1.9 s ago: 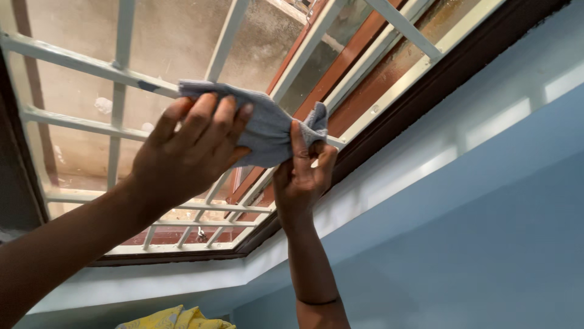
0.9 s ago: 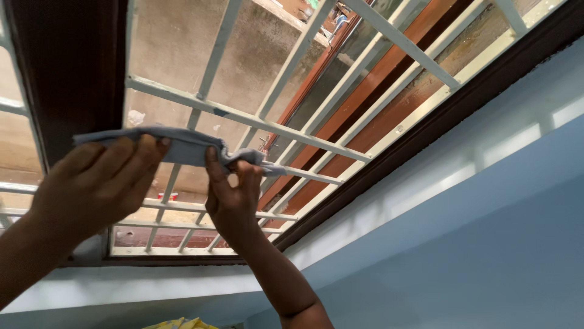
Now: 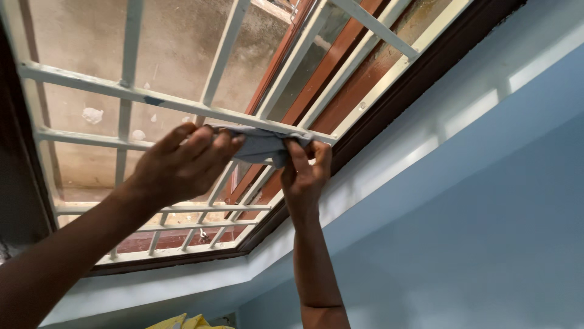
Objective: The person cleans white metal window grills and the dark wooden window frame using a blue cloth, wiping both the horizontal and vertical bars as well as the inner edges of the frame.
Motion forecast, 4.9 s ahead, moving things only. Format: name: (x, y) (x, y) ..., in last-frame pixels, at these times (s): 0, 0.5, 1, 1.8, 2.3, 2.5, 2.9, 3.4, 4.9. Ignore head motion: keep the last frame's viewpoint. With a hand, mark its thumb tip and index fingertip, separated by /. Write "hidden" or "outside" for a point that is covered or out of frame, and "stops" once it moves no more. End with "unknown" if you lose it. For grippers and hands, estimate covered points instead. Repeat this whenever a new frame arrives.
blue-grey cleaning cloth: (262, 145) (286, 167) (129, 148) (134, 128) (207, 128) (221, 141) (271, 139) (303, 157) (144, 168)
left hand: (225, 147)/(234, 137) (255, 182)/(258, 172) (80, 160)/(86, 145) (117, 140)/(113, 120) (192, 145)/(197, 124) (203, 153)/(206, 130) (265, 163)/(266, 149) (295, 185)/(306, 167) (147, 198)/(144, 177)
right hand: (286, 149)/(287, 139) (302, 182)/(306, 164) (168, 168)/(167, 148) (151, 137)/(159, 119) (223, 133)/(231, 125) (216, 162)/(223, 153) (270, 154)/(275, 146) (306, 172)/(311, 167) (151, 183)/(158, 173)

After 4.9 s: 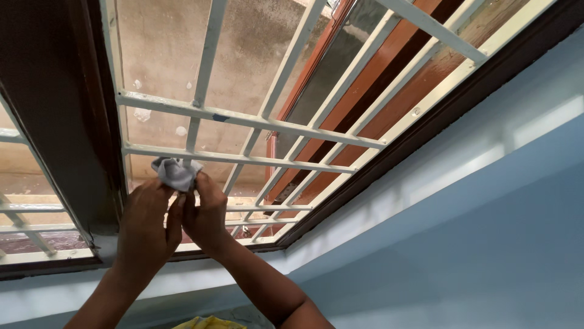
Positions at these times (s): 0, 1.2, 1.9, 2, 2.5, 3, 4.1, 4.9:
blue-grey cleaning cloth: (177, 173) (165, 242) (206, 208) (215, 188) (222, 201) (265, 183) (331, 182) (350, 163)
left hand: (181, 202)/(177, 182) (137, 265)/(133, 250) (188, 212)/(187, 198) (205, 200)/(205, 178) (224, 229)/(222, 213) (247, 211)/(251, 193) (219, 207)/(223, 190) (216, 217)/(219, 200)
right hand: (183, 187)/(189, 176) (196, 242)/(198, 241) (219, 202)/(223, 199) (224, 186)/(225, 181) (237, 215)/(238, 203) (264, 190)/(268, 196) (318, 189)/(331, 181) (346, 170)/(353, 157)

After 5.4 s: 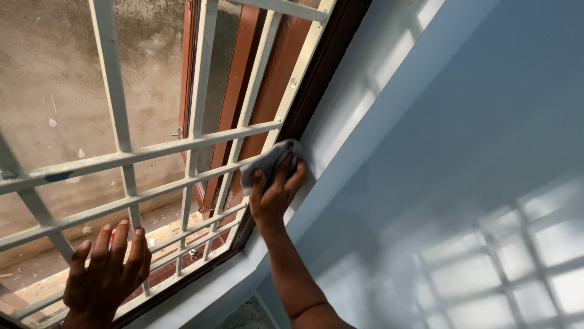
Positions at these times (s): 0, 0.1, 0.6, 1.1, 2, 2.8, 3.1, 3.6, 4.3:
blue-grey cleaning cloth: (271, 162) (278, 142) (272, 151) (232, 237) (203, 278) (157, 303) (154, 292) (180, 281) (227, 235)
left hand: (143, 248)/(137, 232) (143, 247)/(136, 231) (135, 248)/(129, 234) (139, 251)/(134, 238) (149, 241)/(139, 230) (127, 298)/(125, 292) (116, 302)/(114, 291) (189, 322)/(189, 304) (36, 267)/(0, 257)
right hand: (256, 171)/(286, 154) (265, 154)/(299, 131) (268, 165)/(280, 144) (232, 246)/(238, 231) (211, 284)/(206, 263) (192, 290)/(185, 273) (193, 289)/(187, 279) (207, 287)/(189, 271) (214, 262)/(215, 247)

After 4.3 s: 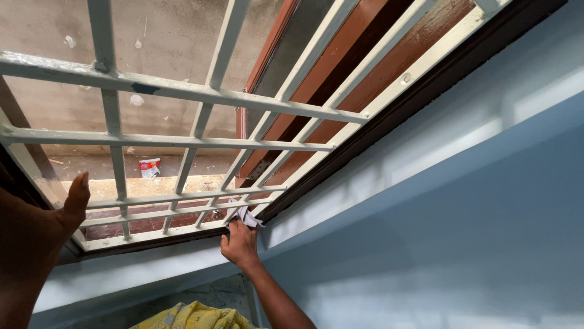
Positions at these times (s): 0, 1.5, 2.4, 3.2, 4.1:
blue-grey cleaning cloth: (243, 215) (192, 221) (178, 241) (138, 234) (86, 250)
left hand: (76, 203)/(50, 185) (49, 187)/outside (169, 260)/(166, 244) (142, 252)/(129, 226) (82, 258)/(73, 250)
right hand: (224, 238)/(228, 223) (195, 222)/(199, 219) (189, 242)/(183, 236) (151, 247)/(142, 240) (105, 259)/(101, 239)

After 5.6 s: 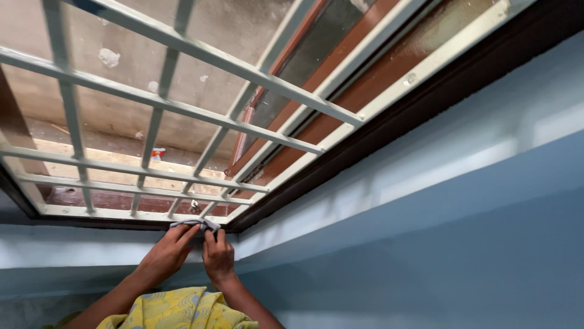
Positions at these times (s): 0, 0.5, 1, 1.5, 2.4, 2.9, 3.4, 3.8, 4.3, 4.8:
blue-grey cleaning cloth: (200, 225) (220, 230) (241, 218) (313, 164) (209, 86) outside (88, 80) (271, 146) (198, 130) outside
left hand: (189, 251)/(199, 225) (209, 253)/(225, 238) (236, 239)/(247, 223) (298, 189)/(298, 180) (198, 105)/(192, 96) outside (92, 103)/(93, 79) (266, 157)/(259, 151) (184, 150)/(186, 134) outside
right hand: (205, 241)/(206, 231) (223, 260)/(233, 235) (230, 254)/(252, 234) (286, 222)/(327, 209) (225, 112)/(227, 106) outside (126, 113)/(116, 109) (285, 170)/(284, 156) (211, 144)/(218, 135) (11, 126)/outside

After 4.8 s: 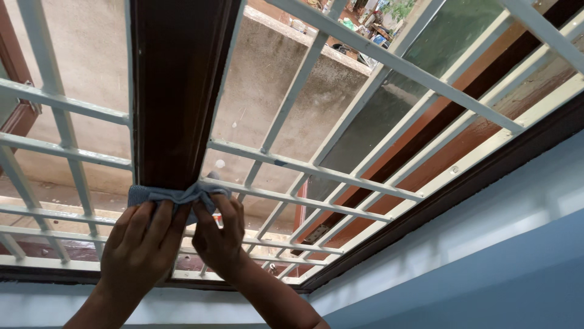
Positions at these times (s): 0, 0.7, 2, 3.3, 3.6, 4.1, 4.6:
blue-grey cleaning cloth: (178, 196) (225, 204) (250, 226) (334, 222) (308, 240) (362, 228) (405, 227)
left hand: (176, 220)/(183, 198) (211, 230)/(216, 212) outside/(349, 309) (273, 237)/(284, 231) (271, 241)/(282, 230) (267, 242)/(280, 229) (262, 251)/(273, 233)
right hand: (204, 209)/(195, 198) (233, 225)/(235, 218) (256, 229)/(265, 227) (341, 220)/(352, 224) (316, 246)/(325, 247) (361, 228)/(371, 236) (404, 229)/(408, 237)

